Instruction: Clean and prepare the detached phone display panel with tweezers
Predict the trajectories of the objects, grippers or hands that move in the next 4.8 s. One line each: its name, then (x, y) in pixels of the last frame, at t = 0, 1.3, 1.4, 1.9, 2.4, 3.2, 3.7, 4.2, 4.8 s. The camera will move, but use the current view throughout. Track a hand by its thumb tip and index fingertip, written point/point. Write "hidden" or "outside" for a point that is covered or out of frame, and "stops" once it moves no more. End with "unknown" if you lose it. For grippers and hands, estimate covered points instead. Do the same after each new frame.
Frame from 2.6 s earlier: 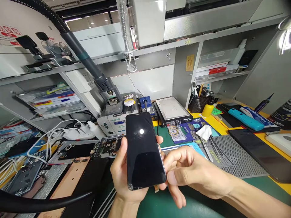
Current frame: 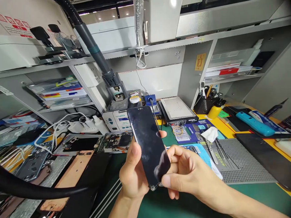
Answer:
phone display panel: (149, 147) (149, 143) (149, 144) (147, 135) (147, 133) (139, 140) (131, 155) (137, 144) (145, 143)
left hand: (135, 142)/(156, 132) (132, 136)/(154, 129) (132, 136)/(153, 129) (133, 133)/(143, 125) (135, 129)/(141, 130) (144, 147)/(134, 127) (138, 167)/(128, 133) (145, 152)/(135, 130) (136, 147)/(137, 142)
right hand: (163, 188)/(168, 167) (167, 168)/(173, 171) (167, 166)/(172, 172) (169, 153)/(171, 162) (168, 145)/(166, 155) (174, 162)/(161, 158) (175, 178)/(162, 178) (168, 168)/(158, 163) (163, 153)/(158, 158)

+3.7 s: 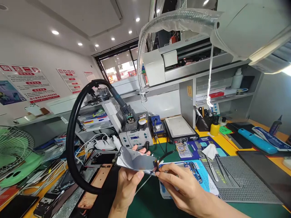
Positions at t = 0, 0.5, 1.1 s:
phone display panel: (136, 161) (142, 156) (147, 155)
left hand: (140, 168)/(135, 147) (146, 161)/(141, 146) (141, 158)/(143, 155)
right hand: (166, 180)/(156, 178) (163, 174)/(156, 170) (159, 162)/(157, 168)

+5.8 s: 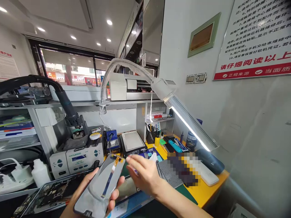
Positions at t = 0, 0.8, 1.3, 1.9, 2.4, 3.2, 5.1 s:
phone display panel: hidden (104, 170) (101, 171) (103, 173) (104, 173) (102, 173) (75, 164)
white wiping cloth: (153, 157) (157, 145) (139, 164) stops
silver metal tweezers: hidden hidden hidden (162, 159) (162, 163) (162, 171) (162, 171)
right hand: (130, 166)/(129, 159) (156, 145)/(156, 143) (152, 155)/(154, 154) (156, 151)/(158, 150) (152, 166)/(153, 165) unknown

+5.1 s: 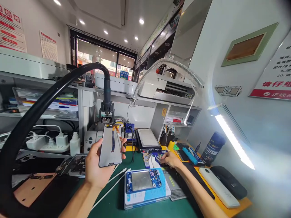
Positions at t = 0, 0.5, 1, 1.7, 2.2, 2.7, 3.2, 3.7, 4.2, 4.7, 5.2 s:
phone display panel: (111, 145) (102, 155) (102, 163) (104, 165) (105, 166) (103, 166) stops
small razor blade: hidden (147, 163) (127, 201) (118, 197) (119, 192) stops
left hand: (105, 140)/(116, 133) (94, 150)/(108, 141) (90, 158)/(109, 147) (94, 158)/(115, 153) (93, 159)/(120, 156) (88, 161)/(118, 156) (88, 161)/(118, 157) (88, 162)/(117, 156) stops
right hand: (159, 156)/(159, 155) (147, 156)/(145, 158) (124, 207)/(126, 183) (116, 192)/(112, 207) (117, 186)/(115, 196) (117, 184)/(117, 196) (120, 181)/(118, 194) (119, 183)/(119, 196) (119, 182)/(119, 195) (116, 182)/(118, 194) (117, 181)/(118, 195)

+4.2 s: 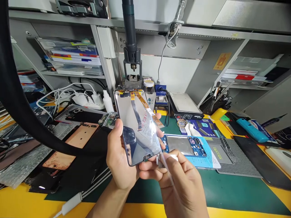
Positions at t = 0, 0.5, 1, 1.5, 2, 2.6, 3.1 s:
small razor blade: (165, 160) (166, 159) (165, 160) (166, 161) (165, 157) (155, 153) (155, 154)
left hand: (118, 118)/(156, 117) (121, 118)/(152, 116) (119, 117)/(153, 115) (119, 118)/(153, 115) (126, 118)/(156, 116) stops
right hand: (162, 150)/(163, 164) (159, 149)/(162, 163) (159, 148)/(161, 164) (161, 149)/(164, 166) (160, 147)/(161, 160) (154, 144)/(154, 155) (154, 145)/(152, 155)

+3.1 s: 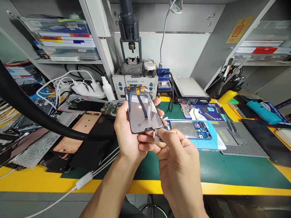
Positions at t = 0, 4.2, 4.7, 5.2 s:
phone display panel: (143, 111) (124, 111) (128, 110) (130, 108)
left hand: (127, 101)/(159, 100) (103, 103)/(135, 94) (107, 101)/(140, 91) (112, 100)/(143, 93)

